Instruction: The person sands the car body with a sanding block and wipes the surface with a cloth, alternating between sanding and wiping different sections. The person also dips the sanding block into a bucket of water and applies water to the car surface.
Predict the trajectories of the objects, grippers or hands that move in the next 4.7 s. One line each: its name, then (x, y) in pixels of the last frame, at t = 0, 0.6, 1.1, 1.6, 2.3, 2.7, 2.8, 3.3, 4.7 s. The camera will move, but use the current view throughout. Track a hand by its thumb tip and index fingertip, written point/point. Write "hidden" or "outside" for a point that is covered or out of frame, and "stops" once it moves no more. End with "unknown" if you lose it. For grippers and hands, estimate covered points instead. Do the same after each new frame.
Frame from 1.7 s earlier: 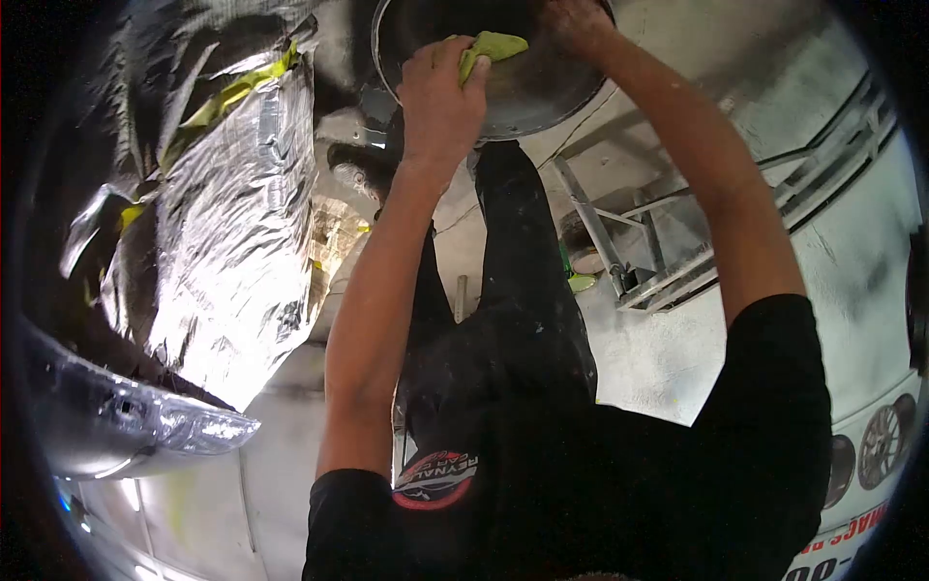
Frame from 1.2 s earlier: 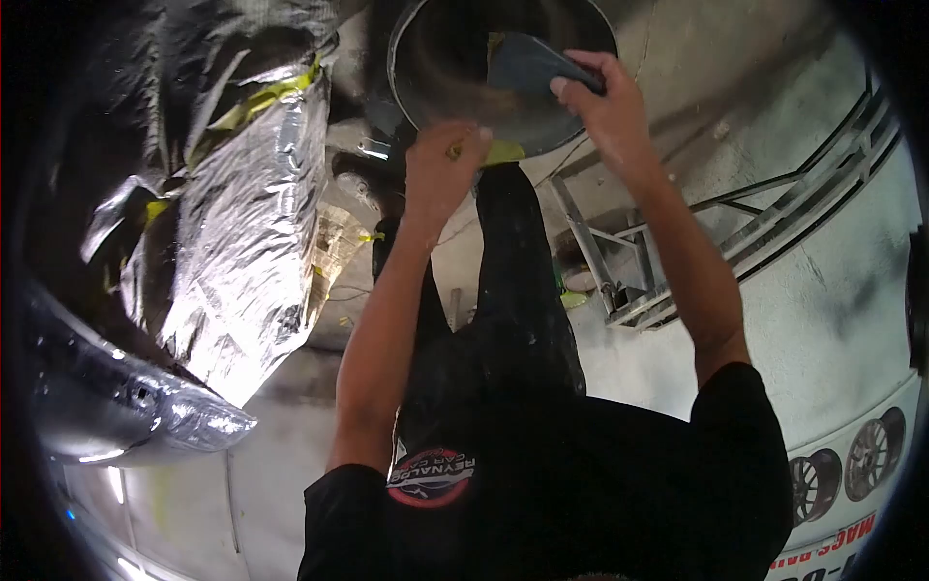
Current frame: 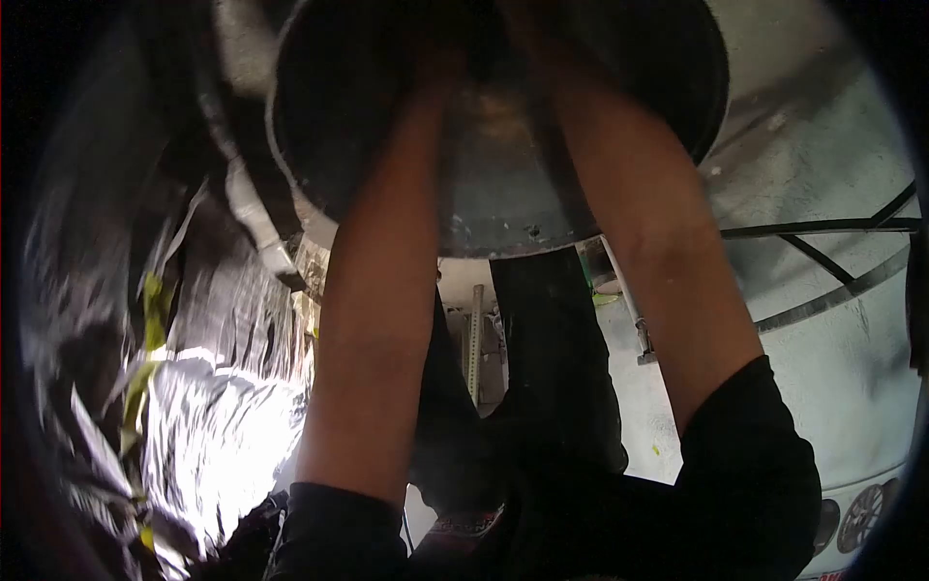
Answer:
yellow-green cloth: hidden hidden (444, 449) outside (135, 566) stops
sanding block with gray sandpaper: hidden hidden hidden hidden outside (246, 535) (225, 557) (208, 577) outside
left hand: (467, 29)/(437, 2) (444, 51)/(430, 28) (480, 478)/(384, 418) outside unknown
right hand: outside outside (453, 163)/(423, 155) unknown

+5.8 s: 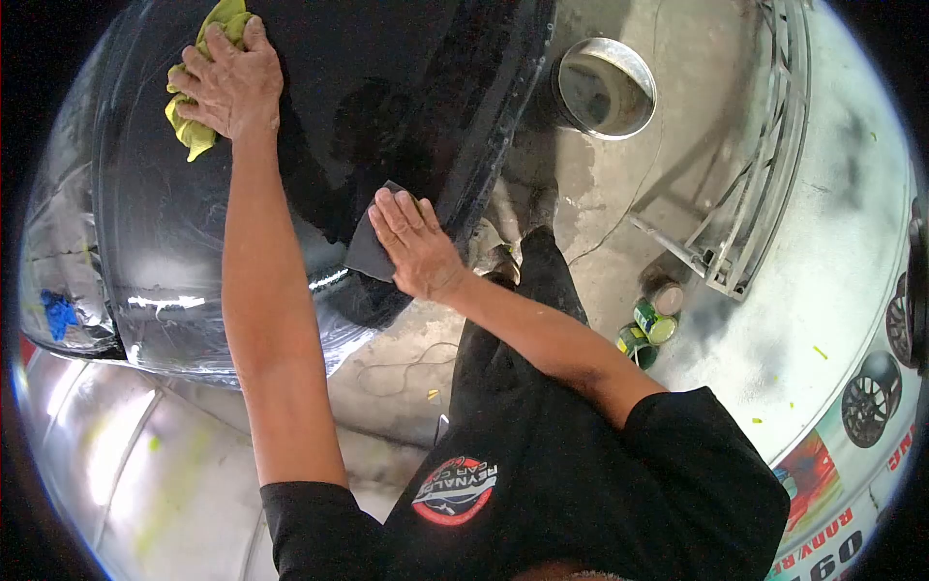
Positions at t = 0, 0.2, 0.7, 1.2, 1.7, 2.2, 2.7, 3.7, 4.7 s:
yellow-green cloth: (203, 76) (204, 77) (224, 149) (208, 227) (209, 227) (210, 228) (213, 230) (210, 228) (195, 292)
sanding block with gray sandpaper: (376, 240) (456, 35) (464, 50) (391, 238) (394, 258) (362, 320) (396, 286) (380, 299) (441, 316)
left hand: (259, 22)/(212, 22) (257, 21)/(212, 20) (259, 151)/(228, 120) (246, 228)/(212, 201) unknown
right hand: (400, 223)/(386, 169) (439, 78)/(462, 30) (451, 52)/(482, 17) (374, 264)/(398, 234) (369, 301)/(385, 276) (347, 331)/(383, 307) (367, 302)/(399, 290) (367, 328)/(384, 299) (431, 323)/(431, 308)

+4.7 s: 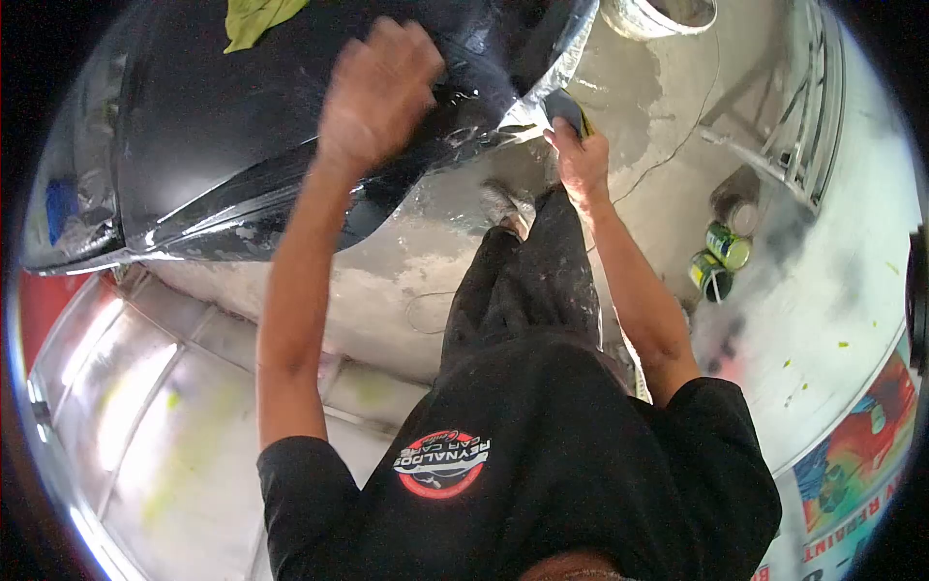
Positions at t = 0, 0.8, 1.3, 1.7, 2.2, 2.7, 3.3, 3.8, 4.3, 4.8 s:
yellow-green cloth: (261, 17) (261, 17) (261, 17) outside (262, 8) (257, 13) (262, 7) (264, 5) stops
sanding block with gray sandpaper: (566, 113) (429, 78) (393, 204) (341, 214) (417, 118) (365, 139) (259, 178) (244, 180) (206, 201) (195, 210)
left hand: (420, 93)/(434, 46) (392, 198)/(354, 176) (402, 226)/(300, 227) (350, 201)/(320, 196) (437, 96)/(396, 126) (386, 127)/(345, 153) (279, 172)/(243, 190) (273, 175)/(236, 195) (228, 196)/(198, 211) (214, 205)/(189, 218)
right hand: (554, 117)/(549, 109) (435, 90)/(420, 85) (394, 191)/(386, 194) (315, 36)/(265, 39) outside/(240, 2) stops

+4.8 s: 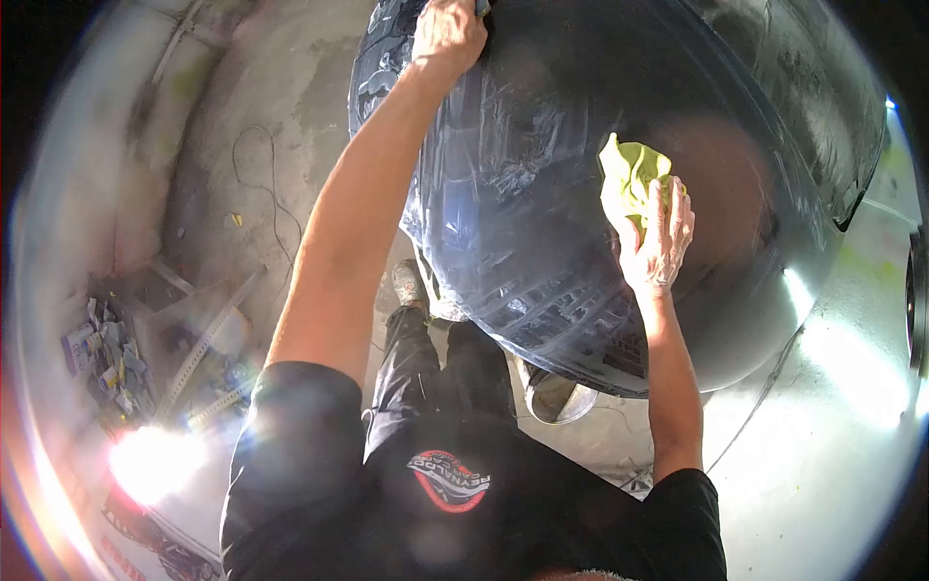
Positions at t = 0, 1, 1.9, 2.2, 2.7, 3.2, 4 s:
yellow-green cloth: (634, 183) (637, 192) (634, 198) (633, 201) stops
sanding block with gray sandpaper: (479, 7) outside outside outside outside outside hidden
left hand: (469, 31)/outside outside (464, 21)/outside outside outside outside outside

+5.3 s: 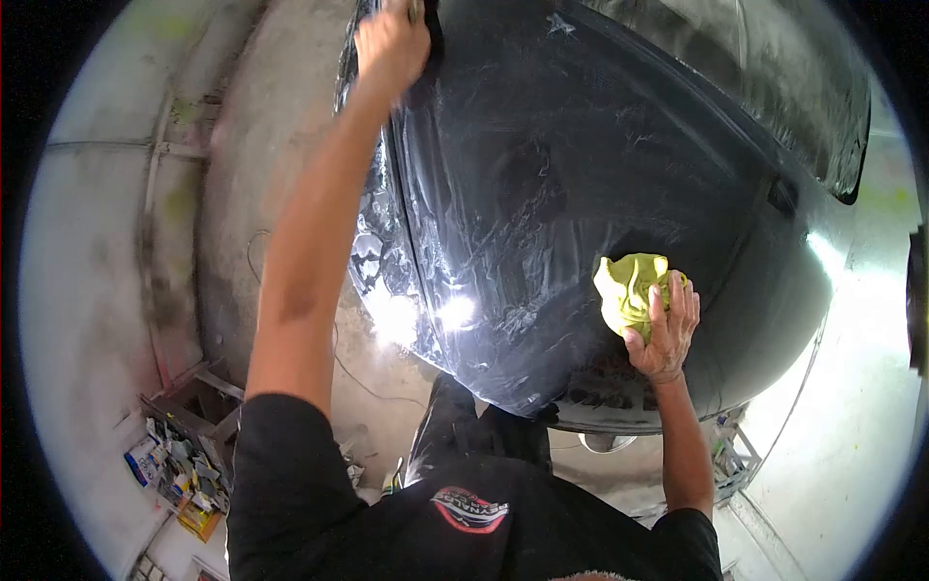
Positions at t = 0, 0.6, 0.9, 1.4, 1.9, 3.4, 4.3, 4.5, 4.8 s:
sanding block with gray sandpaper: (415, 12) (453, 224) (474, 324) (466, 331) (492, 389) (494, 397) (487, 361) (489, 328) (501, 348)
left hand: (419, 15)/(414, 3) (415, 30)/(409, 17) (471, 334)/(464, 301) (475, 339)/(459, 317) (497, 393)/(479, 383) (502, 401)/(477, 389) (485, 366)/(471, 349) (491, 344)/(475, 320) (496, 359)/(485, 338)

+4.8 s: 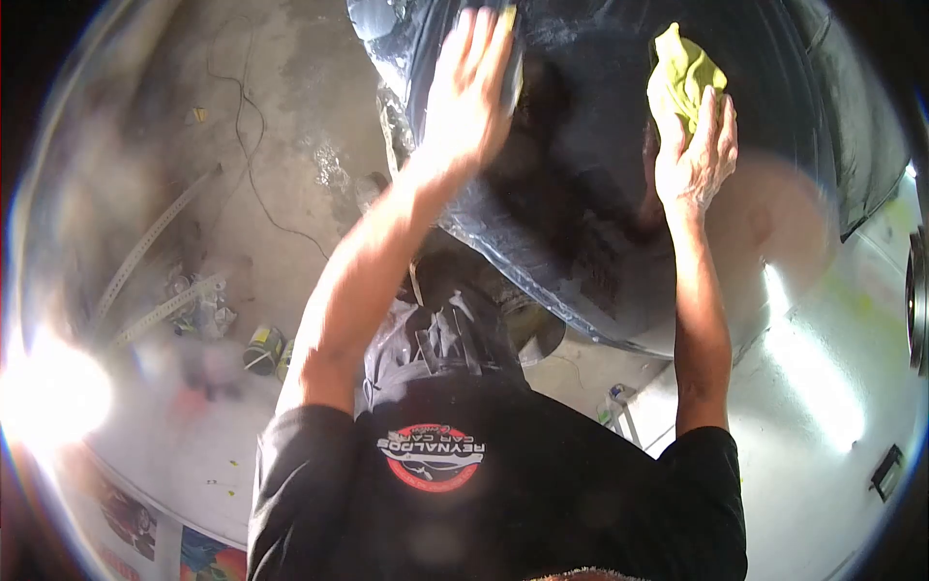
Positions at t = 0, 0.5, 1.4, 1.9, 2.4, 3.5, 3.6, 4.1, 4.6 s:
yellow-green cloth: (684, 81) (687, 81) (690, 85) (694, 83) (691, 84) outside outside (622, 84) (645, 40)
sanding block with gray sandpaper: (512, 61) (517, 45) (491, 36) outside (474, 93) hidden hidden outside hidden
left hand: (489, 86)/(505, 28) (494, 71)/(514, 13) (485, 46)/outside outside (472, 100)/(478, 53) unknown

